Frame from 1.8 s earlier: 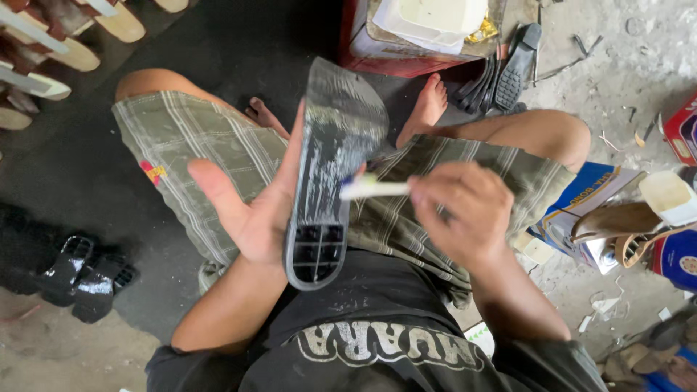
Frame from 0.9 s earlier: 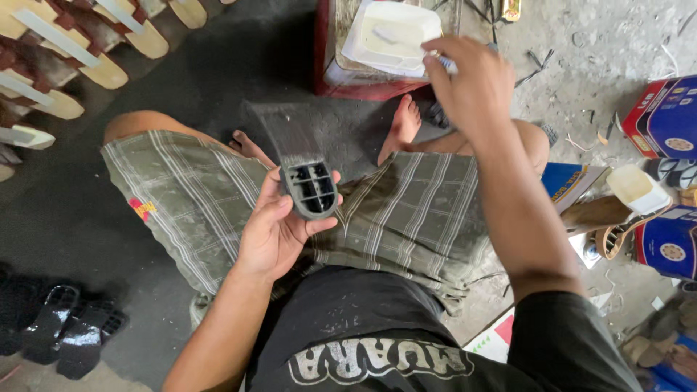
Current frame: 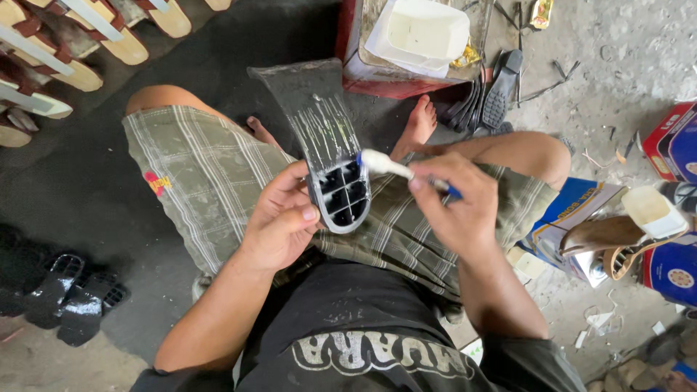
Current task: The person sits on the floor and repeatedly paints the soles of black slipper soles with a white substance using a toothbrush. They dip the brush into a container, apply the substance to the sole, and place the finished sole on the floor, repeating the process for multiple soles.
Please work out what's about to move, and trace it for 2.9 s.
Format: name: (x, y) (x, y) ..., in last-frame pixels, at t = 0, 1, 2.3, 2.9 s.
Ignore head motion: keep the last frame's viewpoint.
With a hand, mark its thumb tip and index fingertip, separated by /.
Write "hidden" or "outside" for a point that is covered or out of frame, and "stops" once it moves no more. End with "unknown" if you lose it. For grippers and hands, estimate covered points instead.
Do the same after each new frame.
white and blue toothbrush: (405, 172) (388, 199) (374, 106) (376, 113)
black slipper sole: (325, 139) (275, 264) (86, 228) (48, 281)
left hand: (312, 209)/(325, 160) (336, 230)/(319, 218) (48, 257)/(63, 242) (15, 314)/(23, 306)
right hand: (414, 183)/(417, 173) (406, 209)/(412, 201) (389, 126)/(392, 118) (389, 129)/(391, 123)

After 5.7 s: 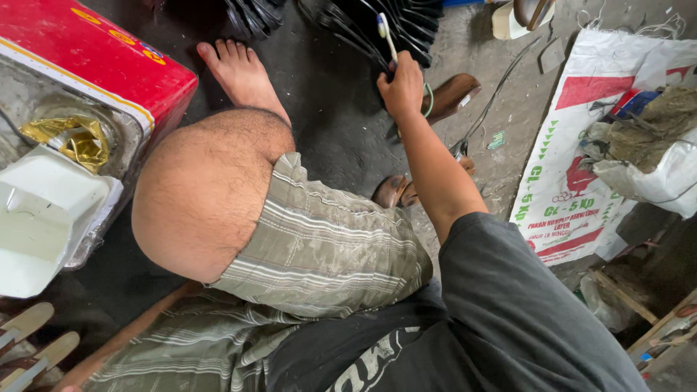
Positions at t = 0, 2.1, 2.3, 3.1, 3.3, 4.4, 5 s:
white and blue toothbrush: (389, 40) (370, 55) (346, 65) (391, 36) (418, 35) hidden outside
stack of black slipper soles: (365, 33) (345, 66) (348, 51) (367, 46) (383, 55) outside hidden
right hand: (381, 72)/(396, 63) (356, 88)/(376, 63) (339, 109)/(363, 72) (383, 72)/(400, 60) (391, 76)/(416, 61) outside (43, 231)/outside

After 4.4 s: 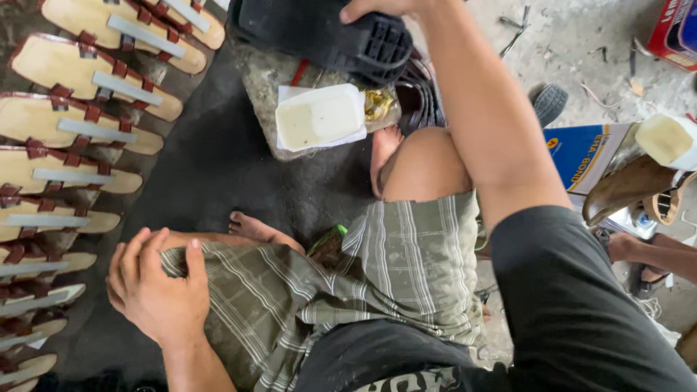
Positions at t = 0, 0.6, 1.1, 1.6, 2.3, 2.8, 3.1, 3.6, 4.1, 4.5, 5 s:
white and blue toothbrush: hidden (335, 29) (348, 110) (342, 99) (312, 290) (316, 295) (304, 232) (328, 252) (333, 299) (318, 97) (322, 275)
black slipper sole: hidden (299, 47) (279, 302) (290, 315) (306, 323) (297, 329) (294, 336) (293, 334) (286, 309) (306, 299) (283, 284)
stack of black slipper soles: (321, 33) (322, 134) stops
left hand: (190, 248)/(166, 243) (222, 247)/(144, 233) (235, 272)/(275, 234) (216, 289)/(274, 241) (215, 320)/(292, 246) (201, 329)/(277, 255) (198, 341)/(276, 264) (199, 338)/(277, 281) (202, 314)/(266, 255) (230, 305)/(301, 262) (189, 326)/(271, 250)
right hand: (343, 17)/(356, 7) (341, 118)/(365, 63) (370, 129)/(372, 112) (365, 99)/(359, 86) (339, 281)/(330, 281) (350, 289)/(335, 290) (338, 243)/(327, 238) (358, 251)/(347, 245) (364, 284)/(356, 289) (340, 95)/(336, 88) (342, 267)/(333, 258)

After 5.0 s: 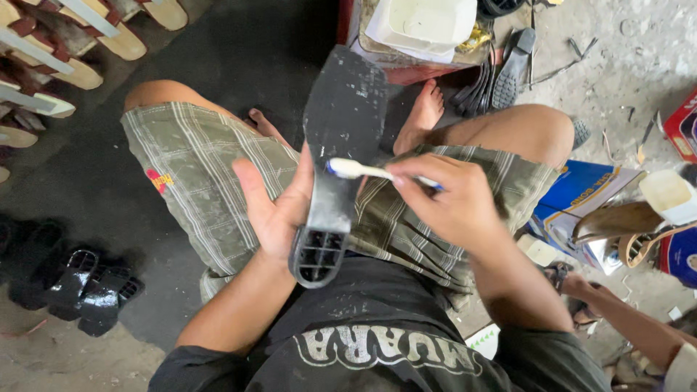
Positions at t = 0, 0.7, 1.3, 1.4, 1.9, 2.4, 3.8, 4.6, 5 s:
white and blue toothbrush: (379, 172) (370, 163) (363, 238) (377, 182) (406, 253) (437, 37) (402, 174) (369, 145) (419, 98)
black slipper sole: (338, 166) (359, 180) (350, 151) (356, 160) (312, 134) (304, 116) (189, 170) (285, 258) (101, 164)
left hand: (226, 165)/(337, 127) (241, 193)/(350, 153) (226, 192)/(331, 131) (227, 188)/(336, 130) (204, 183)/(277, 107) (308, 171)/(323, 146) (332, 219)/(307, 148) (348, 196)/(324, 191) (270, 196)/(203, 123)
right hand: (403, 172)/(399, 159) (405, 167)/(402, 161) (393, 227)/(389, 220) (406, 187)/(402, 179) (378, 250)/(383, 213) (446, 48)/(447, 36) (419, 172)/(427, 166) (387, 174)/(392, 170) (430, 113)/(432, 104)

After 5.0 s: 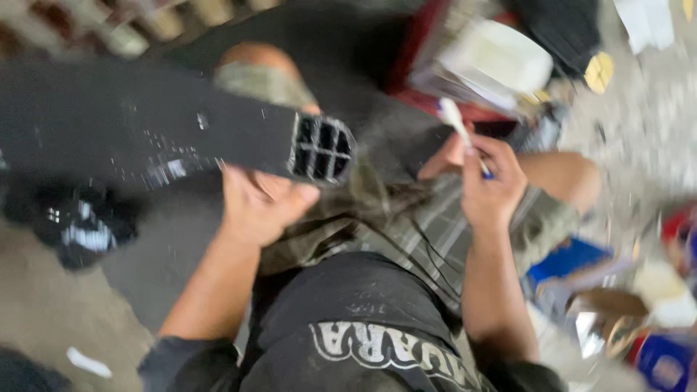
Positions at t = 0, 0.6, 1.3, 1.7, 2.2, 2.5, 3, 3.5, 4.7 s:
white and blue toothbrush: (463, 133) (449, 104) (495, 78) outside outside outside (598, 41) (559, 83) (425, 219)
black slipper sole: (180, 125) (154, 275) (132, 305) stops
black slipper sole: hidden hidden hidden hidden outside outside (455, 163) (371, 189) (400, 206)
left hand: (325, 192)/(284, 110) (147, 275)/(153, 263) (174, 219)/(172, 222) (340, 100)/(323, 60) (365, 118)/(357, 86) (429, 109)/(438, 36) (453, 144)/(512, 131) (304, 131)/(396, 132) (316, 151)/(422, 157)
right hand: (470, 149)/(474, 141) (459, 123)/(461, 116) (481, 109)/(489, 96) outside (540, 37)/outside (558, 51)/outside (599, 67)/(624, 40) (572, 91)/(573, 79) (461, 221)/(456, 213)

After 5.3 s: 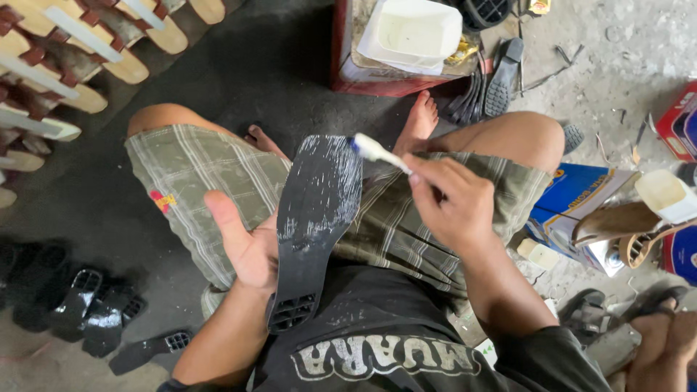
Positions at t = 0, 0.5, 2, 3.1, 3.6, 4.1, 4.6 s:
white and blue toothbrush: (390, 159) (371, 188) (357, 203) (361, 230) (453, 184) (439, 5) (455, 73)
black slipper sole: (314, 229) (315, 212) (343, 191) (323, 176) (334, 118) (303, 106) (292, 112)
left hand: (209, 206)/(314, 180) (204, 193)/(321, 164) (222, 200)/(333, 150) (193, 194)/(301, 128) (346, 218)/(363, 157) (314, 182)/(320, 145) (304, 185)/(310, 142)
right hand: (417, 174)/(412, 159) (400, 186)/(396, 180) (387, 209)/(378, 201) (394, 220)/(390, 216) (392, 212)/(392, 183) (462, 16)/(454, 5) (477, 83)/(475, 75)

